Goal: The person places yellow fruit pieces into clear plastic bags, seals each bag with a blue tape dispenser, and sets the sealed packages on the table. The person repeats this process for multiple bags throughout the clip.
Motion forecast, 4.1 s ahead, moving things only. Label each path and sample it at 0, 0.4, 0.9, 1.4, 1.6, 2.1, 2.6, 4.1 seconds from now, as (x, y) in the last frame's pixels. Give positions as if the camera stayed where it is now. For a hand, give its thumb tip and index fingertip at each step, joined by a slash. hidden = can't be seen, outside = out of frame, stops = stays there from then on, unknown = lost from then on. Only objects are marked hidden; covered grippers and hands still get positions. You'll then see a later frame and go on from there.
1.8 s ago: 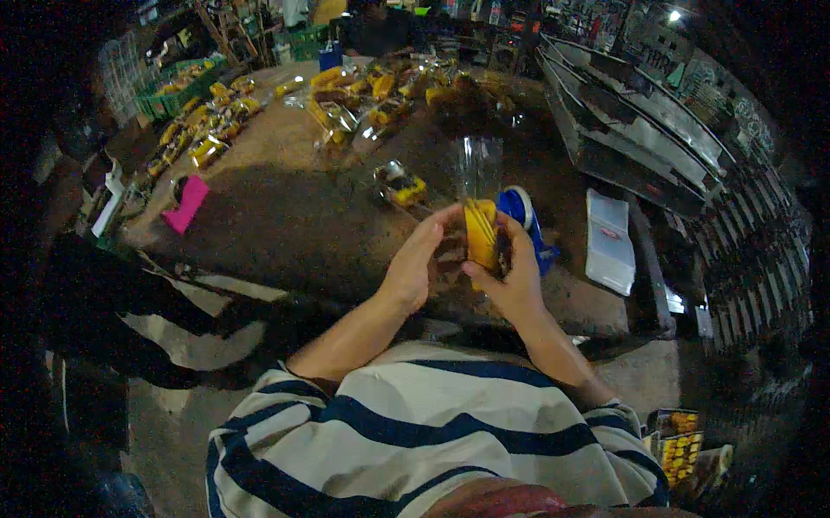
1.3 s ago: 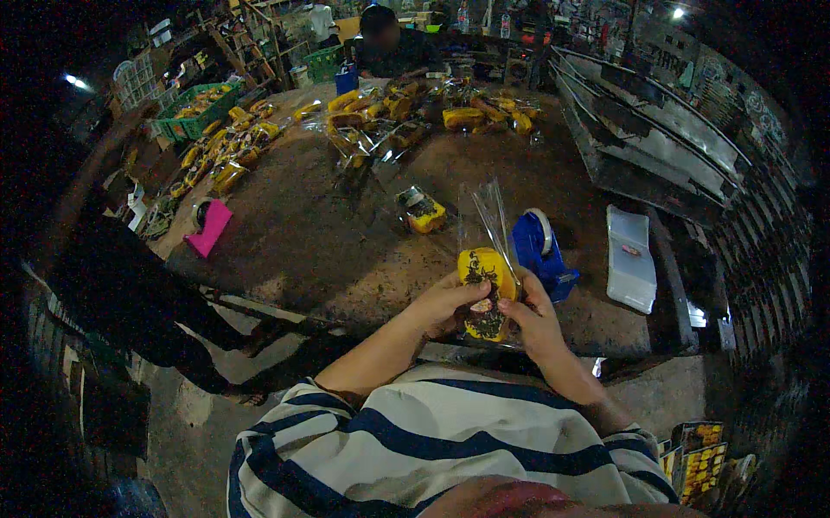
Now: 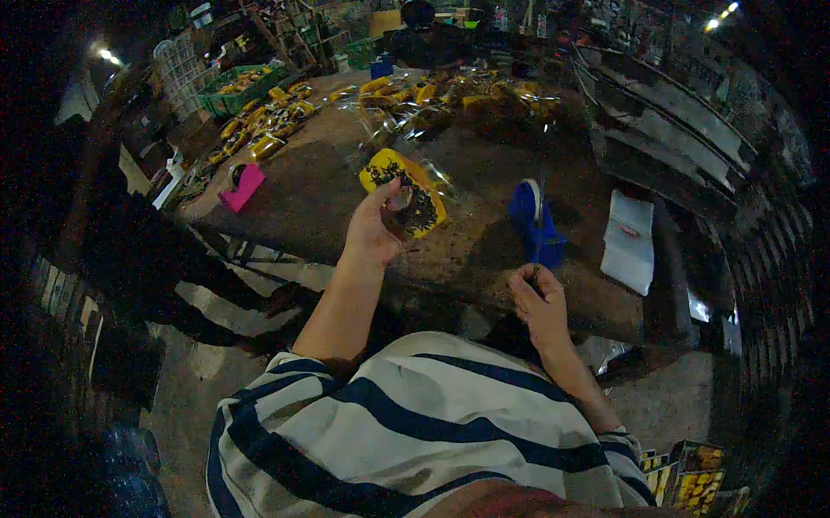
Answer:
clear plastic bag of yellow pieces with dark sprinkles: (403, 192) (501, 247) (513, 279) (481, 237) (471, 225) (473, 244) (469, 244) (439, 245)
thin metal rod tool: (539, 233) (546, 229) (582, 237) (547, 256) (549, 198) (502, 159) (574, 170) (565, 233)
left hand: (395, 183)/(406, 176) (506, 271)/(511, 231) (509, 276)/(523, 249) (457, 193)/(483, 203) (460, 206)/(475, 200) (459, 239)/(466, 210) (441, 198)/(437, 177) (402, 177)/(416, 182)
right hand: (512, 277)/(515, 280) (549, 272)/(549, 268) (550, 282)/(551, 278) (515, 291)/(537, 296) (523, 268)/(538, 267) (511, 223)/(517, 219) (528, 226)/(534, 220) (602, 259)/(600, 242)

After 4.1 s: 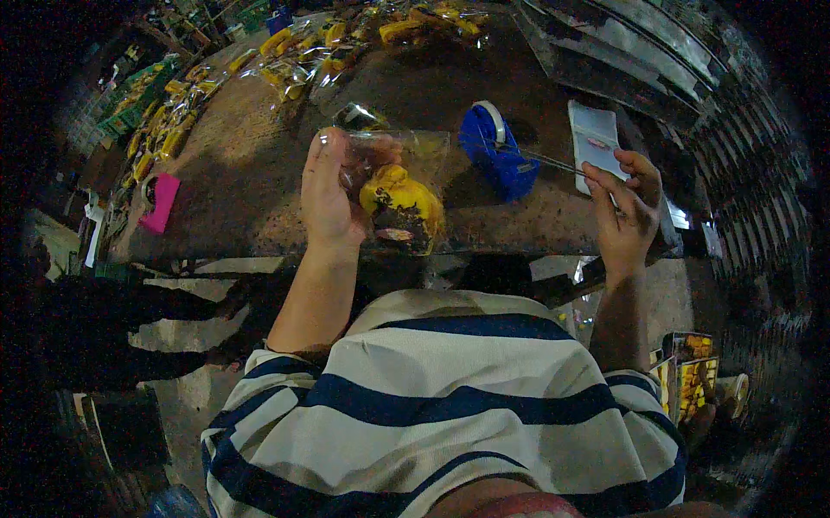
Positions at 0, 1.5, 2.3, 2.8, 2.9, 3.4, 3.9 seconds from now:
clear plastic bag of yellow pieces with dark sprinkles: (402, 205) (369, 162) outside (329, 116) (355, 77) (338, 80) (341, 109)
thin metal rod tool: (547, 161) (402, 119) (400, 36) (365, 77) (397, 53) (398, 51) (382, 91)
left hand: (335, 133)/(354, 134) (339, 114)/(337, 104) (237, 158)/(238, 149) (233, 164)/(279, 117) (242, 153)/(279, 122) (283, 141)/(278, 116) (325, 132)/(297, 106)
right hand: (593, 185)/(591, 168) (450, 135)/(438, 149) (429, 81)/(416, 91) (405, 111)/(402, 99) (426, 100)/(423, 93) (415, 105)/(411, 106) (427, 141)/(422, 160)

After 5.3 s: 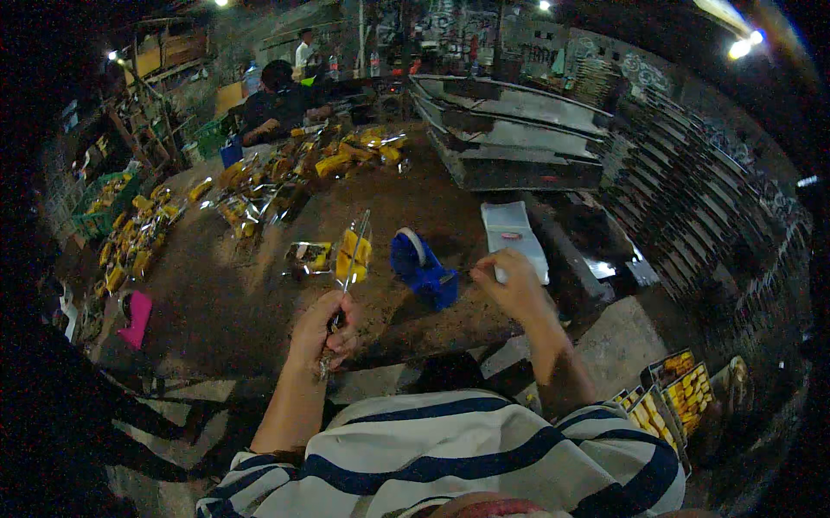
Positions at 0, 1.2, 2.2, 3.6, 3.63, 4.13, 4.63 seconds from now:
clear plastic bag of yellow pieces with dark sprinkles: (351, 256) (530, 360) (388, 253) (416, 273) (411, 269) (408, 256) (407, 252)
thin metal rod tool: (353, 263) (533, 366) (399, 262) (430, 284) (424, 279) (418, 264) (417, 260)
left hand: (335, 290)/(346, 305) (493, 374)/(492, 384) (370, 304)/(377, 308) (410, 322)/(420, 327) (408, 318)/(418, 324) (403, 302)/(414, 305) (404, 302)/(416, 302)
right hand: (482, 275)/(489, 264) (568, 261)/(576, 258) (467, 268)/(472, 261) (453, 276)/(466, 275) (454, 270)/(466, 269) (463, 284)/(468, 288) (467, 300)/(475, 303)

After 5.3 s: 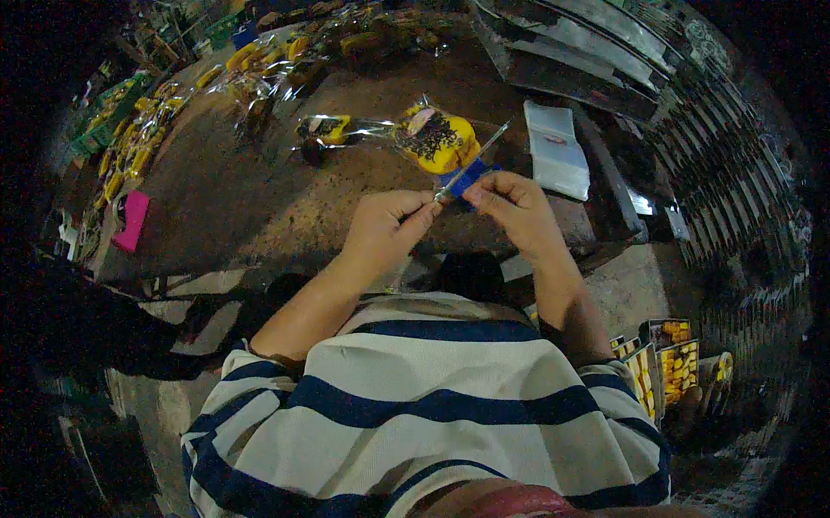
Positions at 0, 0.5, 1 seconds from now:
clear plastic bag of yellow pieces with dark sprinkles: (438, 140) (424, 141) (457, 217)
thin metal rod tool: (469, 164) (432, 167) (456, 198)
left hand: (439, 214)/(441, 198) (439, 236)/(442, 219) (432, 247)/(376, 150)
right hand: (464, 190)/(482, 205) (425, 256)/(440, 237) (507, 205)/(527, 180)

